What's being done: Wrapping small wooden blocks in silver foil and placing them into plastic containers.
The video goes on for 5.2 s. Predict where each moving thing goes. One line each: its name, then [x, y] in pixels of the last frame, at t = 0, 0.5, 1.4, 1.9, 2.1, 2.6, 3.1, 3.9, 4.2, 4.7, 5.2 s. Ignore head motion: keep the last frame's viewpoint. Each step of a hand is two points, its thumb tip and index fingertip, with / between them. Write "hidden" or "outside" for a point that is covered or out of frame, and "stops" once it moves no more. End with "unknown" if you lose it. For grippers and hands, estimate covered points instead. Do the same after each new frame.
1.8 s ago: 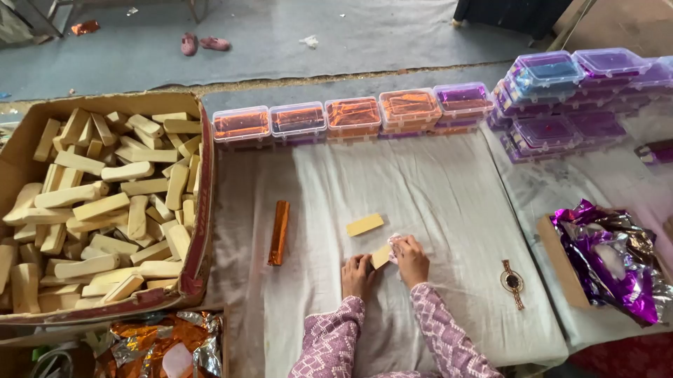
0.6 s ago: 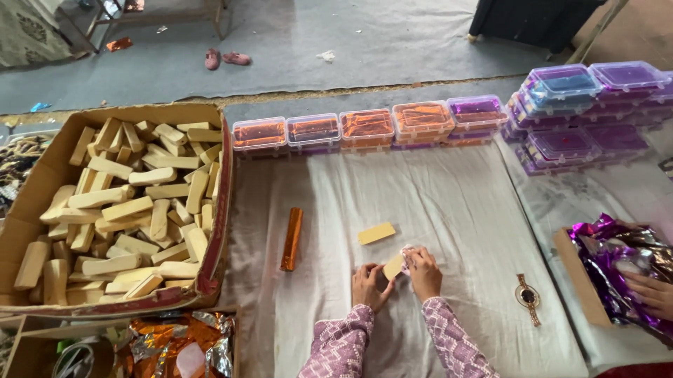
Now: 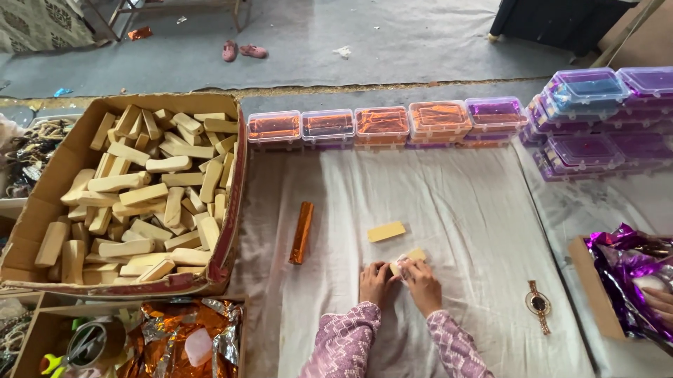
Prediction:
small pink-white cloth wad: [403, 264] [406, 277] [411, 255] [418, 253] [397, 267] [405, 259] [410, 256] [396, 266] [412, 258] [413, 253] [418, 253]
right hand: [404, 270]/[403, 264] [412, 278]/[410, 270] [407, 260]/[410, 255] [418, 258]/[420, 252] [395, 280]/[395, 269] [404, 275]/[405, 260] [409, 268]/[408, 260] [396, 280]/[395, 270] [406, 267]/[408, 261] [413, 260]/[412, 252] [421, 259]/[419, 251]

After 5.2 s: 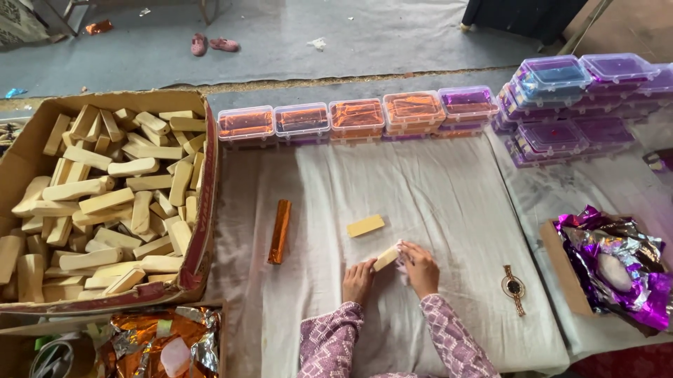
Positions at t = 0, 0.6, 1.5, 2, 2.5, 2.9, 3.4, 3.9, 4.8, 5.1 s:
small pink-white cloth wad: [400, 248] [384, 264] [390, 258] [401, 254] [404, 250] [396, 256] [384, 262] [384, 257] [405, 247] [381, 258]
right hand: [403, 253]/[400, 245] [386, 279]/[379, 265] [391, 264]/[391, 255] [394, 265]/[393, 253] [404, 257]/[403, 248] [395, 268]/[390, 259] [389, 270]/[384, 260] [386, 268]/[380, 257] [405, 256]/[400, 246] [382, 266]/[378, 257]

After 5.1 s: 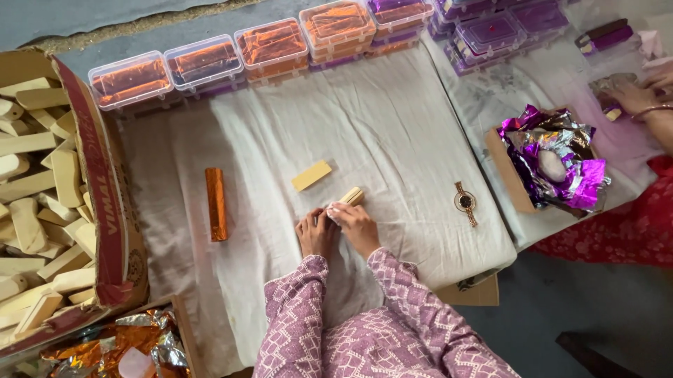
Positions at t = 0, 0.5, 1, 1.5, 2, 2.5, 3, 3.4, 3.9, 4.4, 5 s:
pale wooden block: [349, 201] [350, 203] [350, 202] [342, 205] [342, 210] [340, 209] [341, 208] [342, 205] [348, 203] [340, 213] [355, 217]
small pink-white cloth wad: [334, 211] [332, 213] [334, 212] [347, 200] [354, 197] [351, 194] [353, 196] [344, 203] [336, 216] [348, 211] [366, 216]
left hand: [335, 223]/[326, 208] [333, 224]/[327, 211] [338, 223]/[327, 211] [336, 222]/[327, 212] [332, 222]/[326, 218] [332, 224]/[326, 218] [329, 223]/[327, 218] [329, 224]/[327, 218] [329, 223]/[328, 216] [333, 224]/[330, 218] [356, 241]/[339, 219]
right hand: [336, 219]/[330, 211] [334, 222]/[329, 215] [340, 223]/[334, 211] [347, 212]/[341, 203] [353, 206]/[349, 197] [352, 204]/[346, 195] [352, 203]/[348, 195] [344, 217]/[339, 209] [343, 228]/[333, 216] [348, 217]/[342, 208] [370, 226]/[360, 214]

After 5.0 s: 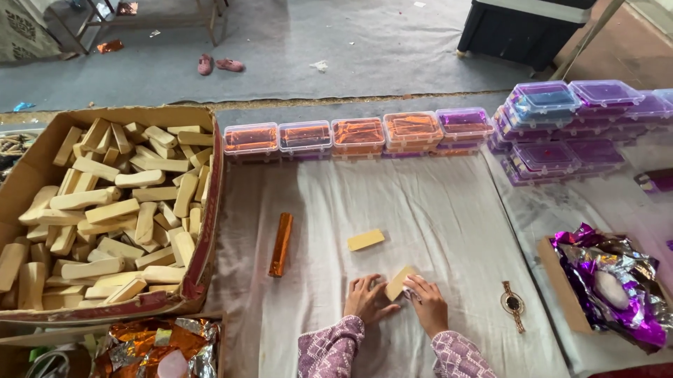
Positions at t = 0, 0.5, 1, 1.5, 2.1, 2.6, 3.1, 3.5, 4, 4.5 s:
pale wooden block: [400, 282] [394, 267] [393, 265] [389, 268] [390, 269] [392, 268] [390, 264] [382, 270] [385, 268] [341, 256]
small pink-white cloth wad: [410, 283] [381, 276] [382, 274] [395, 259] [394, 254] [399, 247] [383, 273] [408, 297] [416, 300] [418, 297]
left hand: [397, 307]/[384, 281] [374, 286]/[373, 268] [377, 286]/[372, 267] [377, 282]/[374, 267] [384, 285]/[376, 271] [385, 288]/[376, 271] [389, 295]/[376, 272] [384, 295]/[368, 274] [391, 285]/[377, 258] [345, 274]/[331, 261]
right hand: [412, 294]/[406, 280] [381, 284]/[380, 274] [386, 284]/[387, 274] [398, 267]/[394, 254] [394, 263]/[392, 251] [399, 255]/[398, 246] [383, 286]/[378, 272] [411, 306]/[406, 293] [418, 305]/[415, 294] [421, 299]/[418, 290]

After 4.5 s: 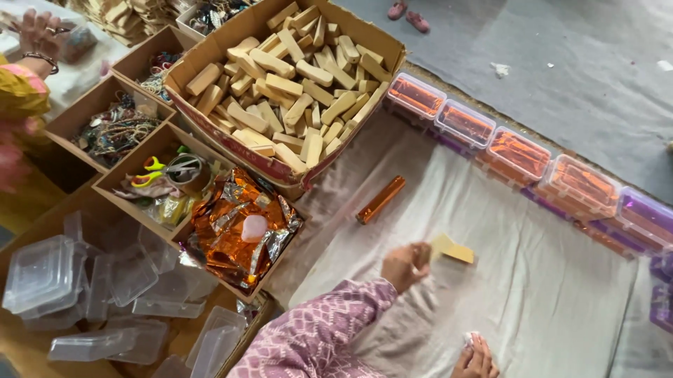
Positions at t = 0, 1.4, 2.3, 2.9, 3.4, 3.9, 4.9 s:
pale wooden block: [433, 250] [394, 237] stops
pale wooden block: [459, 252] [468, 273] [455, 294] [459, 295] [454, 293] [457, 292] [465, 289]
small pink-white cloth wad: [470, 339] [471, 342] [473, 291] [459, 289] [451, 288] [454, 288] [456, 286]
left hand: [427, 265]/[423, 246] [456, 280]/[458, 267] [449, 286]/[453, 286] [442, 287]/[445, 286] [437, 285]/[440, 284] [440, 282]/[445, 282] [448, 282]/[451, 282]
right hand: [471, 344]/[475, 334] [471, 347]/[475, 338] [469, 295]/[478, 288] [455, 295]/[461, 284] [452, 298]/[456, 284] [449, 294]/[452, 283] [451, 291]/[458, 286]

